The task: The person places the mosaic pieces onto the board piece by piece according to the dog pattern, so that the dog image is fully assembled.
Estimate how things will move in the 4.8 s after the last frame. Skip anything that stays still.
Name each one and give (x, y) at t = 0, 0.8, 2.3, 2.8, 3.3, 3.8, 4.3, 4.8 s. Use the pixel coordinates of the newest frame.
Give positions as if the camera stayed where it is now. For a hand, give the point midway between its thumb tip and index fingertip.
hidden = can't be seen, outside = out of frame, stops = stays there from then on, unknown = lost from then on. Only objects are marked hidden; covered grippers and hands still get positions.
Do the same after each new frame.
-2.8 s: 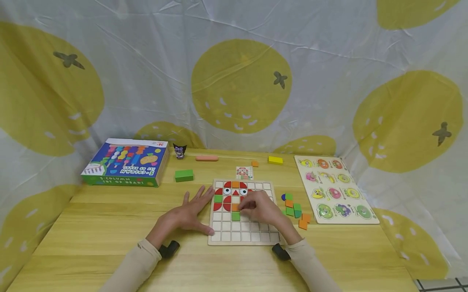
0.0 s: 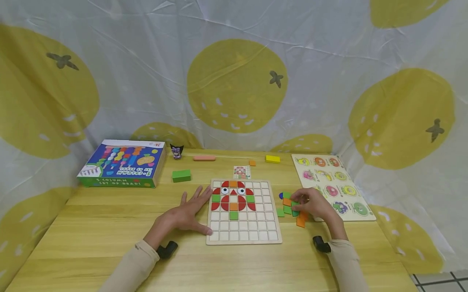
orange square tile: (287, 202) (287, 202) (285, 207) (283, 208) (282, 208) (281, 202) (258, 214) (251, 215)
right hand: (287, 206) (288, 205) (279, 208) (278, 210) (278, 207) (278, 200) (250, 211) (244, 212)

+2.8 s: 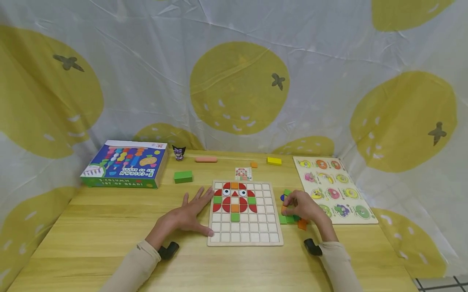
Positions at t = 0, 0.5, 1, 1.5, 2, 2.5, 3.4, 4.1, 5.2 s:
orange square tile: (284, 209) (283, 210) (283, 203) (259, 215) (253, 216) (245, 218) stops
right hand: (280, 211) (279, 208) (280, 201) (252, 212) (245, 214) (239, 218) (238, 221) (238, 219) (281, 211)

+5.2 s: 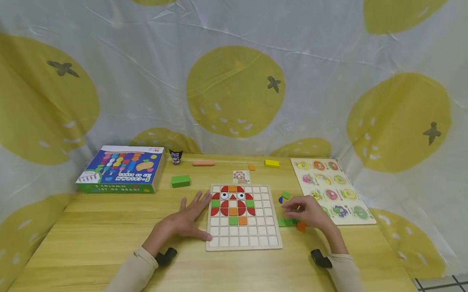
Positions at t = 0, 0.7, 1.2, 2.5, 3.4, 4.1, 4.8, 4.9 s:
orange square tile: hidden (304, 220) (304, 221) (251, 221) stops
right hand: (279, 213) (300, 223) (301, 221) (247, 218) (247, 218) (276, 205) (289, 218) (289, 217)

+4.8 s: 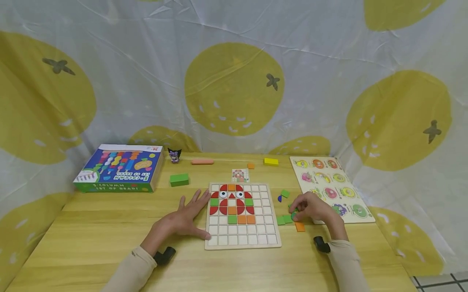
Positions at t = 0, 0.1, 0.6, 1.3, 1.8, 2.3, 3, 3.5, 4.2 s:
teal quarter-circle tile: (295, 215) (294, 214) (293, 211) (294, 212) (295, 212) (276, 208) (259, 219) stops
right hand: (288, 217) (288, 216) (287, 212) (291, 214) (291, 215) (272, 212) (253, 218) (252, 218) (256, 217)

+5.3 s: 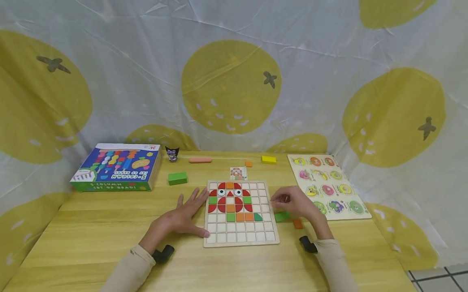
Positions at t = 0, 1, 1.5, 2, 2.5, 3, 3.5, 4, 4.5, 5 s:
blue semicircle tile: hidden hidden (290, 205) (290, 205) (290, 206) (289, 207) (285, 197) (281, 195) (282, 194) (278, 200)
right hand: (267, 206) (275, 204) (286, 207) (285, 207) (286, 208) (286, 209) (284, 210) (276, 195) (278, 196) (275, 201)

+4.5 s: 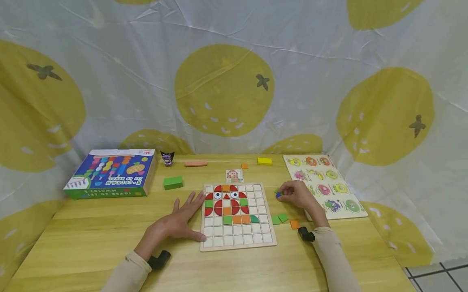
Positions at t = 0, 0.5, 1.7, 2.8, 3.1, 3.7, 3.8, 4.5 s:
blue semicircle tile: (279, 195) (275, 201) (264, 220) stops
orange square tile: (245, 166) (245, 166) (245, 166) (245, 166) (245, 166) (245, 166) (245, 165) (263, 180)
green square tile: (276, 220) (276, 220) (276, 220) (275, 218) (271, 201) stops
green square tile: (283, 217) (283, 217) (283, 217) (277, 210) (272, 195) stops
right hand: (275, 197) (271, 202) (260, 217) (275, 218) (268, 199) (243, 168) (241, 166) (259, 180)

